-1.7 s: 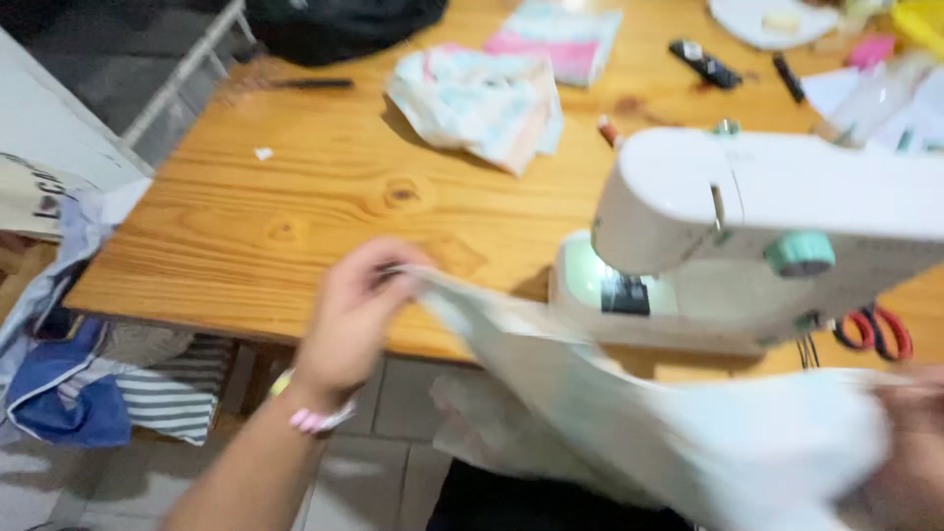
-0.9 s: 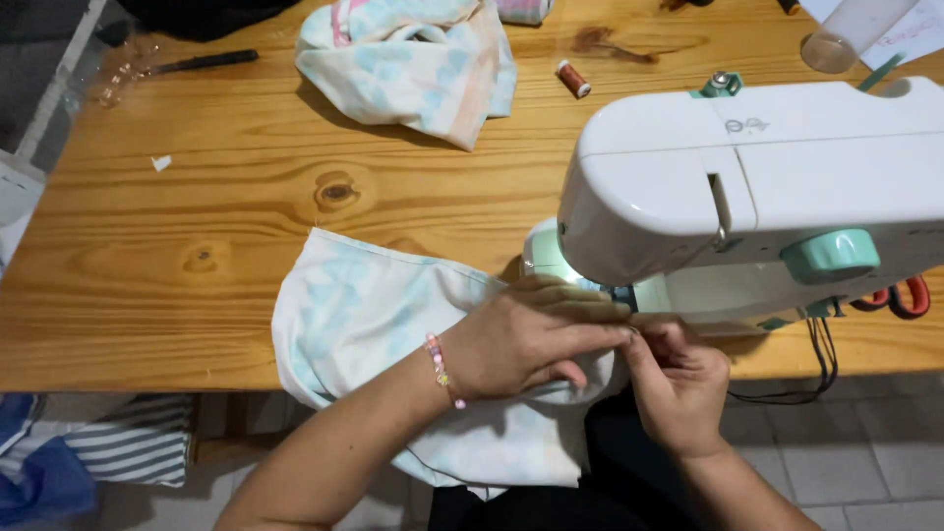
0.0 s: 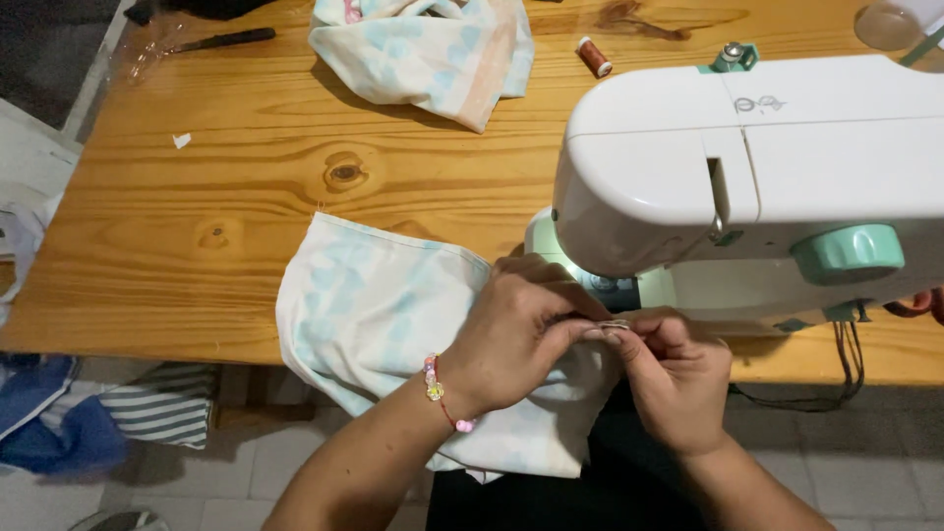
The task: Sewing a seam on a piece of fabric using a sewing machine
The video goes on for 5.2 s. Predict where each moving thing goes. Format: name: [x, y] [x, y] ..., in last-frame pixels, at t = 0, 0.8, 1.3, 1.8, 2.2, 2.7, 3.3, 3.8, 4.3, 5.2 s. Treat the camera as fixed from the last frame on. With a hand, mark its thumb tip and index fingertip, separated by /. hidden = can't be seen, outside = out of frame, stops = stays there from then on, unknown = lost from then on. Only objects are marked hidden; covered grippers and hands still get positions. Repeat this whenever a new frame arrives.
left hand: [607, 322]/[611, 326] [574, 306]/[597, 297] [588, 290]/[575, 279] [609, 326]/[599, 286] [633, 357]/[626, 280] [639, 372]/[635, 286] [618, 395]/[591, 293] [603, 378]/[620, 295] [599, 375]/[623, 296] [596, 383]/[626, 294]
right hand: [617, 330]/[616, 333] [587, 379]/[610, 411] [600, 375]/[602, 391] [602, 381]/[606, 395] [628, 379]/[625, 366] [676, 244]/[675, 216] [638, 370]/[622, 375] [589, 408]/[582, 421] [767, 369]/[762, 351] [863, 320]/[866, 330]

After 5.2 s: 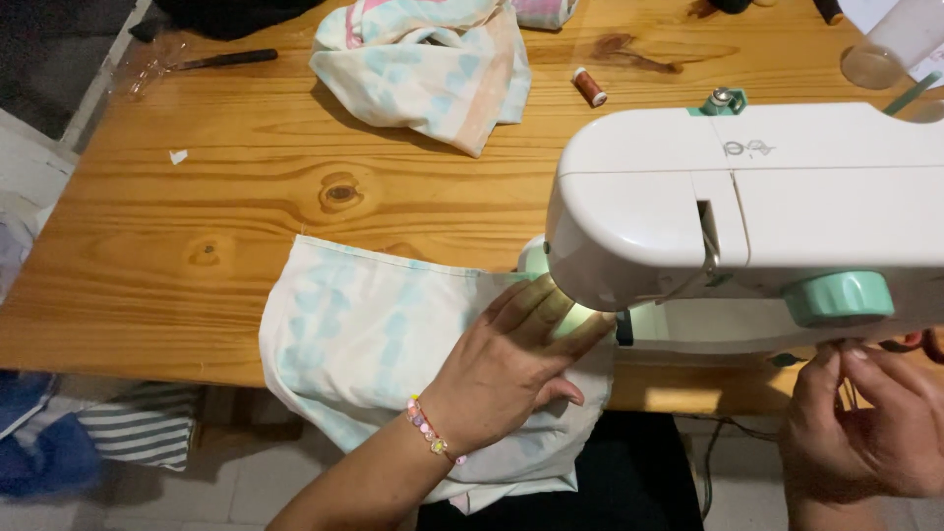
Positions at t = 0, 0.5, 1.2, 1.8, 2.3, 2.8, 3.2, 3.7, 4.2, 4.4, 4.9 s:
white fabric piece with pale blue print: [432, 369] [430, 372] [427, 377] [432, 372] [433, 364] [433, 359] [434, 359] [434, 358] [462, 366] [459, 355] [455, 345]
left hand: [582, 406]/[612, 316] [579, 409]/[609, 319] [579, 410]/[604, 329] [581, 395]/[610, 324] [572, 391]/[615, 314] [570, 394]/[613, 311] [580, 398]/[614, 308] [585, 399]/[618, 310] [291, 274]/[275, 250] [280, 295]/[248, 298] [167, 254]/[178, 256]
right hand: [846, 347]/[849, 357] [849, 343]/[836, 357] [843, 345]/[853, 347] [581, 403]/[570, 382] [570, 426]/[552, 413] [569, 429]/[555, 414] [569, 425]/[554, 426] [577, 420]/[559, 423] [593, 407]/[589, 423] [585, 398]/[582, 401] [596, 428]/[583, 412]

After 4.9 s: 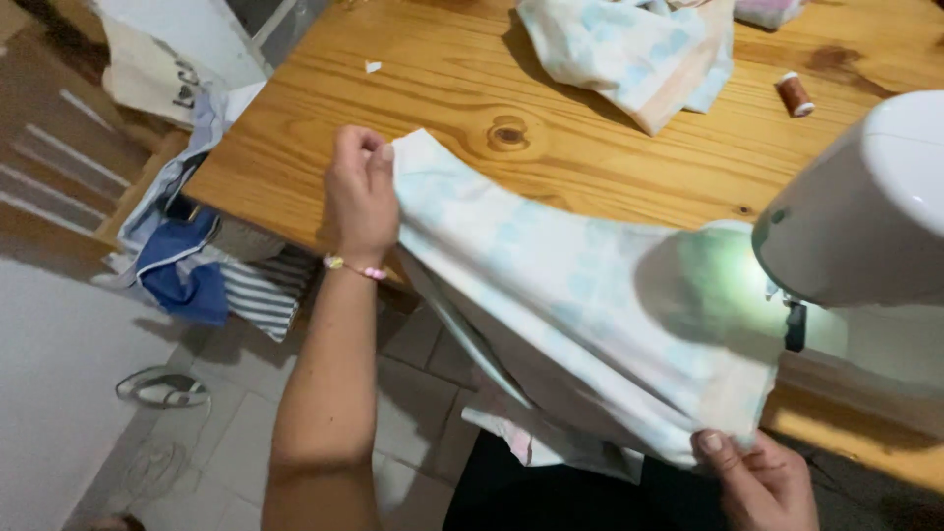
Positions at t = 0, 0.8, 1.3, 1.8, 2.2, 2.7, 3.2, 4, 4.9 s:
white fabric piece with pale blue print: [597, 307] [570, 319] [579, 304] [574, 303] [578, 303] [577, 301] [577, 300] [575, 303] [601, 320]
left hand: [382, 143]/[382, 150] [637, 277]/[644, 233] [726, 418]/[802, 329] [713, 416]/[808, 321] [713, 412]/[812, 314] [706, 408]/[808, 311] [711, 416]/[811, 317] [703, 414]/[805, 320] [403, 288]/[400, 293]
right hand: [705, 435]/[690, 417] [675, 425]/[654, 426] [657, 453]/[649, 455] [655, 455]/[689, 487] [661, 450]/[685, 482] [664, 448]/[670, 468] [662, 448]/[668, 466] [667, 452]/[661, 466] [715, 421]/[711, 414]

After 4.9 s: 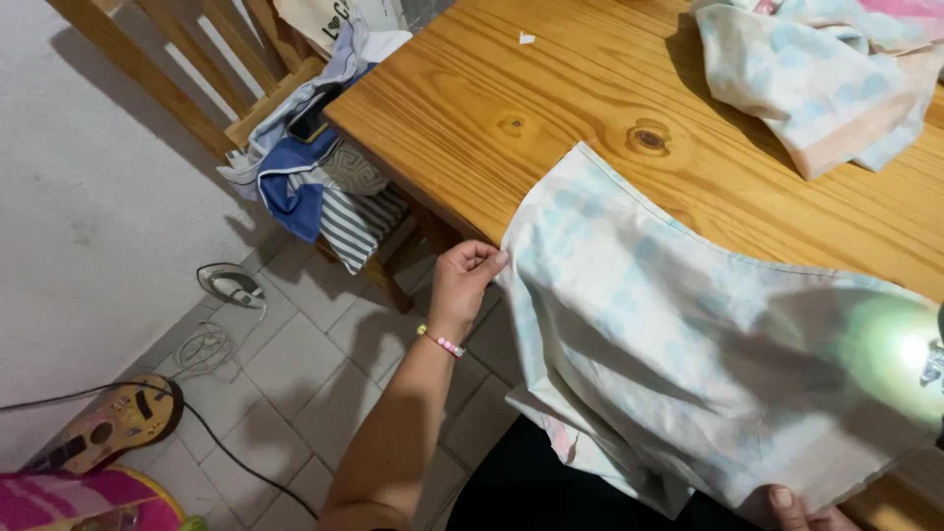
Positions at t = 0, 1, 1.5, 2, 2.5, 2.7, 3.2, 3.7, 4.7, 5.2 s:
white fabric piece with pale blue print: [693, 347] [671, 331] [667, 325] [673, 326] [698, 331] [658, 323] [688, 329] stops
left hand: [505, 256]/[501, 260] [489, 200]/[484, 214] [513, 208]/[500, 220] [554, 205]/[530, 206] [595, 194]/[585, 171] [819, 407]/[857, 333] [825, 483]/outside [829, 481]/outside [818, 469]/outside [820, 491]/outside
right hand: [782, 487]/[775, 479] [702, 494]/[707, 458] [700, 502]/[703, 487] [770, 462]/[756, 455] [764, 480]/[746, 466] [722, 480]/[731, 456] [720, 505]/[712, 511] [711, 519]/[705, 528] [722, 524]/[695, 495] [716, 523]/outside

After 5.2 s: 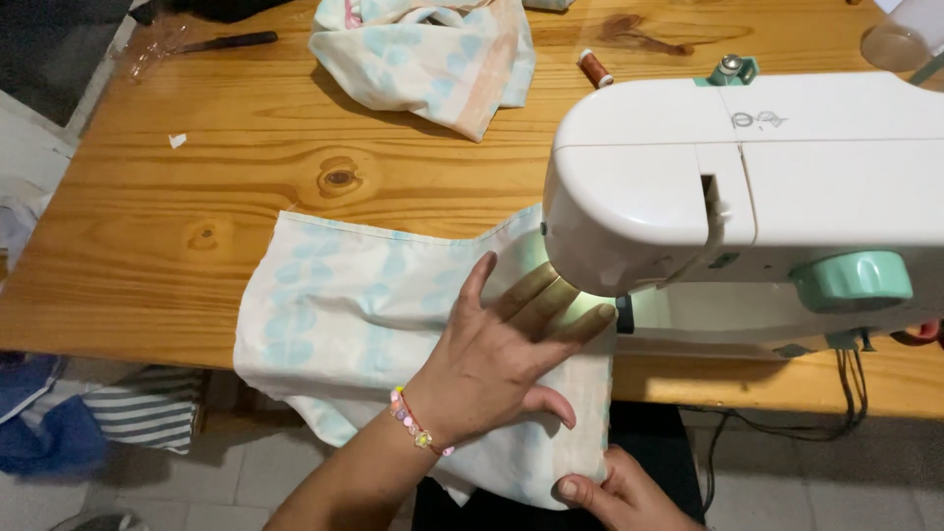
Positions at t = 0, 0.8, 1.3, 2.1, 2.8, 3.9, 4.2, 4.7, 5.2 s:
left hand: [574, 428]/[605, 314] [578, 416]/[609, 305] [576, 408]/[607, 300] [581, 437]/[602, 317] [578, 422]/[606, 306] [575, 442]/[602, 317] [576, 431]/[607, 310] [573, 427]/[606, 308] [569, 417]/[605, 301]
right hand: [560, 483]/[578, 501] [561, 487]/[555, 487] [561, 484]/[579, 503] [561, 481]/[583, 506] [562, 483]/[556, 498] [562, 486]/[558, 501] [560, 491]/[537, 467] [558, 493]/[532, 461] [555, 494]/[528, 465]

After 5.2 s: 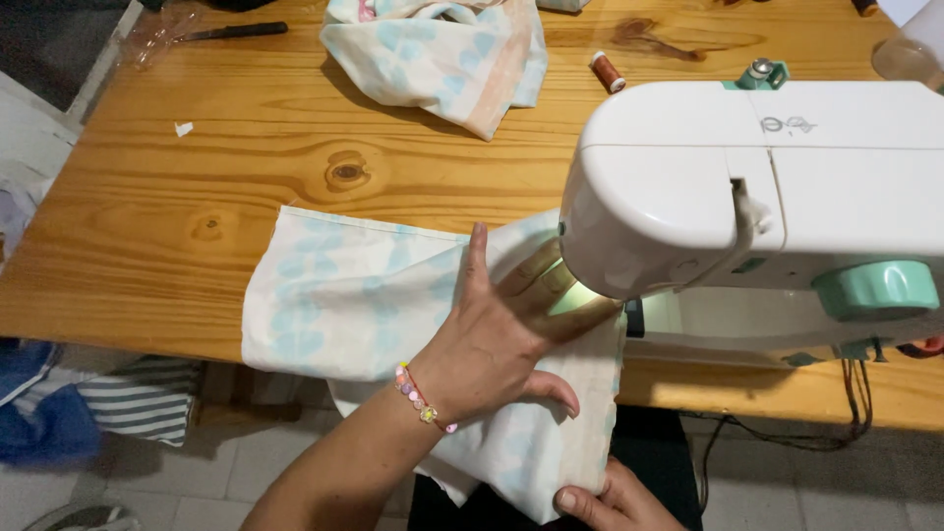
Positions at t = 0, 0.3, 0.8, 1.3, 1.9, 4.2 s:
white fabric piece with pale blue print: [447, 347] [448, 347] [448, 346] [448, 346] [450, 347] [435, 321]
left hand: [576, 417]/[618, 301] [577, 445]/[615, 321] [580, 428]/[616, 311] [577, 417]/[621, 305] [570, 413]/[622, 302] [292, 374]/[282, 380]
right hand: [559, 494]/[530, 464] [559, 499]/[532, 485] [560, 497]/[531, 465] [560, 492]/[533, 459] [563, 491]/[538, 458] unknown

